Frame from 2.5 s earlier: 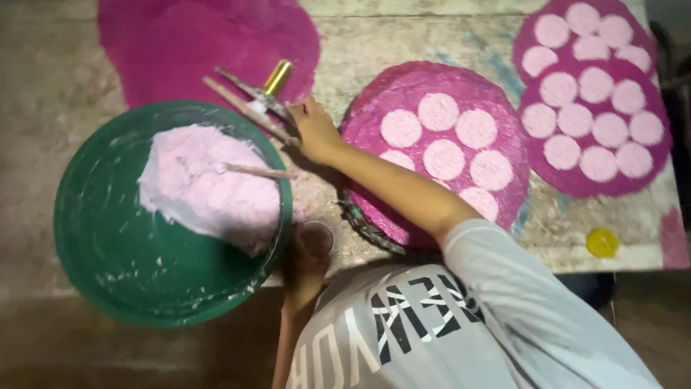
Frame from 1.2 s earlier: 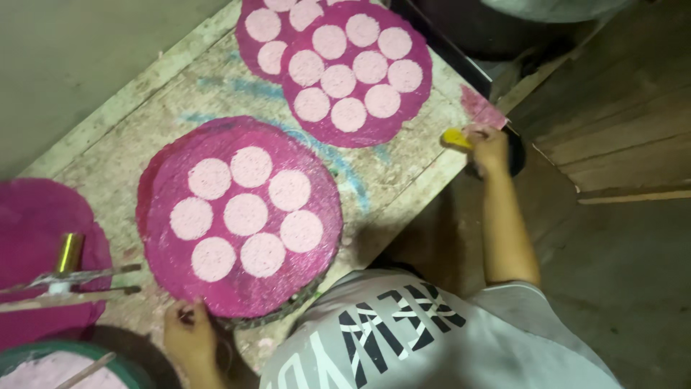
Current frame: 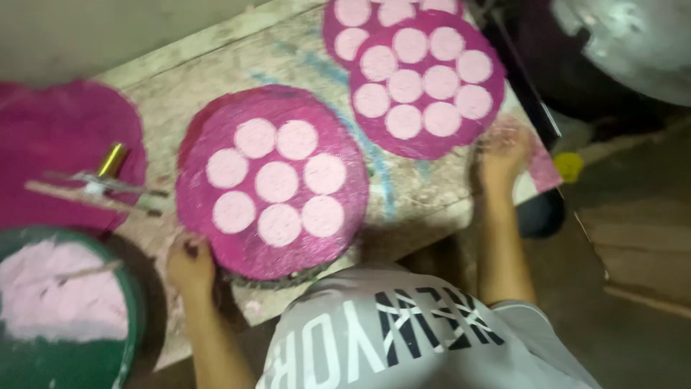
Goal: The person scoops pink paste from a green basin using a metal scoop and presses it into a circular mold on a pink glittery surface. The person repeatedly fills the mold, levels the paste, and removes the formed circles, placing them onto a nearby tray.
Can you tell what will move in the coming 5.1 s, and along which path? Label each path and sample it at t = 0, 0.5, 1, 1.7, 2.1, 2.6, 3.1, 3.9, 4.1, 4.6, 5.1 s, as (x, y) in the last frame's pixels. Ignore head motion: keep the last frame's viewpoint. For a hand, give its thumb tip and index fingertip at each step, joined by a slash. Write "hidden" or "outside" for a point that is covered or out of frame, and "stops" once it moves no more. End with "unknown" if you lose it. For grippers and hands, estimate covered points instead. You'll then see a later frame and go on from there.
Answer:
wooden press with brass cylinder: (99, 186) (99, 186) (99, 186) (99, 186) (99, 186) (114, 188) (268, 167) (218, 235) (234, 229) (224, 229) (194, 204)
thin white ring mold: (196, 311) (196, 311) (196, 311) hidden hidden (237, 306) (292, 226) (296, 217) stops
magenta sheet with eight paste circles: (275, 184) (270, 180) (345, 128) (478, 126) (469, 130) stops
left hand: (204, 237)/(195, 236) (194, 228)/(189, 229) (250, 134)/(248, 131) (347, 119)/(341, 106) (247, 294)/(233, 289) (219, 308)/(197, 303) (263, 239)/(258, 239) (166, 233)/(190, 229) (188, 226)/(210, 224) (167, 223)/(190, 224) (173, 225)/(194, 194)
right hand: (512, 119)/(503, 112) (310, 115)/(312, 110) (436, 78)/(433, 82) (481, 93)/(486, 78) (198, 196)/(183, 162) (186, 188)/(177, 159) (361, 181)/(347, 172) (273, 205)/(315, 212) (286, 198)/(327, 206) (277, 203)/(304, 204) (271, 180)/(290, 159)

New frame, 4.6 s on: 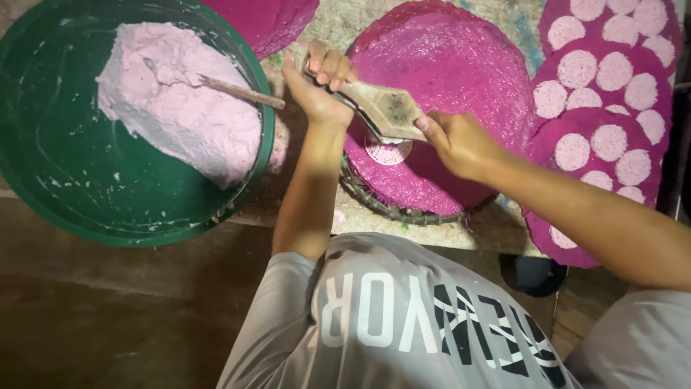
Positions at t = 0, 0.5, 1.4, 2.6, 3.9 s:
wooden press with brass cylinder: (389, 112) (441, 64) (24, 372) outside outside
long narrow spatula: (235, 90) (235, 90) (235, 90) outside outside
left hand: (287, 52)/(313, 72) (354, 68)/(388, 49) (58, 360)/(85, 302) outside outside
right hand: (421, 119)/(431, 138) (474, 98)/(488, 89) (232, 333)/(252, 280) (38, 146)/(46, 141) outside

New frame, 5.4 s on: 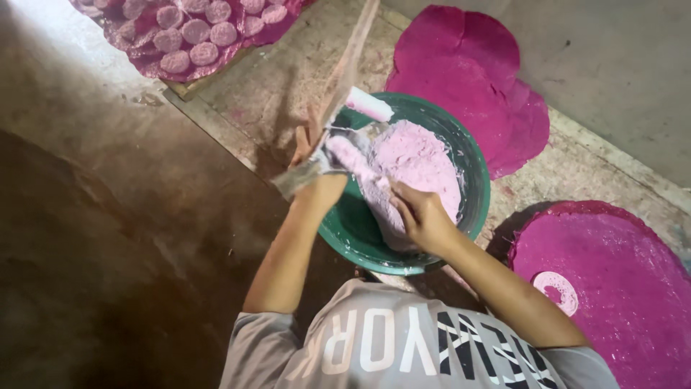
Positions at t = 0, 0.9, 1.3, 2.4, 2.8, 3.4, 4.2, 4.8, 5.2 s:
wooden press with brass cylinder: (335, 140) (325, 122) (497, 222) (648, 322) (619, 299) (628, 301) outside outside outside
thin white ring mold: (554, 294) (554, 294) (554, 294) (554, 294) (554, 294) (554, 294) (610, 298) (682, 266) (682, 266)
long narrow spatula: (369, 175) (395, 148) (417, 156) (470, 176) stops
round woven tray with glittery pink liner: (610, 297) (610, 297) (610, 297) (610, 297) (610, 297) (610, 297) (610, 297) (610, 297) (634, 314)
left hand: (352, 156)/(332, 123) (340, 152)/(346, 139) (456, 265)/(483, 252) (587, 210)/(627, 225) (560, 206)/(573, 226) (546, 245)/(544, 258) (561, 330)/(577, 273) (553, 268)/(554, 223) (545, 291)/(558, 265)
right hand: (397, 204)/(390, 185) (435, 168)/(425, 148) (594, 188)/(556, 127) outside/(643, 366) (658, 328)/(627, 360) (681, 340)/(639, 353) outside/(683, 364) outside outside

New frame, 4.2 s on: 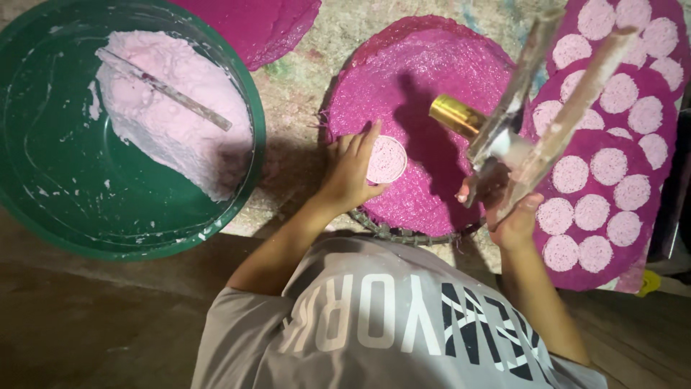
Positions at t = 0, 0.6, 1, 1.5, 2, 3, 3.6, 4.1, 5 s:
wooden press with brass cylinder: (510, 140) (545, 147) (535, 148) (501, 139) (416, 124) (398, 123) (407, 109) (479, 109) (592, 191)
thin white ring mold: (383, 159) (397, 113) (397, 113) (392, 138) (390, 141) (390, 141) (390, 141) (392, 142) (421, 89)
round woven tray with glittery pink liner: (426, 128) (426, 128) (442, 132) (445, 128) (445, 128) (445, 128) (445, 128) (445, 128) (446, 135)
left hand: (388, 186)/(377, 121) (367, 118)/(347, 61) (363, 153)/(359, 120) (388, 157)/(387, 127) (315, 55)/(338, 71) (314, 58)/(328, 71) (327, 51)/(341, 63) (392, 171)/(386, 106) (368, 133)/(379, 103)
right hand: (543, 199)/(486, 166) (577, 210)/(513, 164) (569, 208)/(508, 164) (541, 190)/(480, 165) (453, 138)/(465, 174) (426, 135)/(437, 163) (436, 121)/(444, 135) (527, 171)/(483, 160) (578, 244)/(552, 205)

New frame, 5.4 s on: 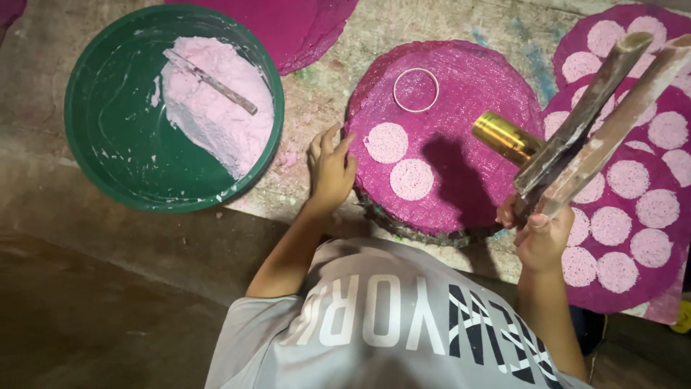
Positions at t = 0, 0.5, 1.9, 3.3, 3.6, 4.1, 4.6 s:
wooden press with brass cylinder: (551, 162) (560, 166) (187, 337) outside outside (14, 173) outside
long narrow spatula: (211, 82) (211, 82) (211, 82) (128, 127) (133, 125) (144, 121) (98, 125)
left hand: (352, 158)/(355, 135) (357, 163)/(359, 141) (177, 311)/(201, 297) outside outside (29, 176)/outside (1, 164)/outside
right hand: (539, 219)/(525, 188) (545, 225)/(528, 193) (236, 370)/(246, 340) (99, 147)/(100, 139) (150, 180)/(148, 175) (64, 127)/(77, 114) (44, 152)/(24, 132)

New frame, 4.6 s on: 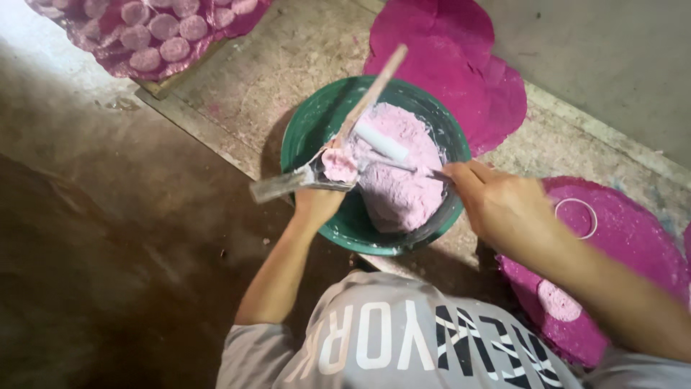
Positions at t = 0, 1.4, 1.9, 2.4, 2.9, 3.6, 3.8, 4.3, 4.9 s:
wooden press with brass cylinder: (342, 157) (347, 165) (330, 148) (359, 133) (379, 146) (364, 155) (332, 135) (518, 252) (630, 330)
long narrow spatula: (402, 166) (384, 174) (392, 167) (402, 159) (413, 168) (409, 169) (450, 110) (441, 167) (441, 167)
left hand: (357, 172)/(346, 143) (358, 183)/(346, 145) (345, 157)/(336, 128) (367, 142)/(362, 114) (385, 166)/(365, 103) (381, 176)/(371, 127) (345, 165)/(323, 123) (475, 273)/(490, 236) (601, 361)/(620, 338)
right hand: (458, 191)/(452, 173) (450, 187)/(443, 176) (465, 190)/(447, 174) (421, 190)/(417, 176) (444, 186)/(429, 184) (443, 172)/(436, 159) (475, 153)/(473, 128) (645, 211)/(579, 163) (656, 367)/outside

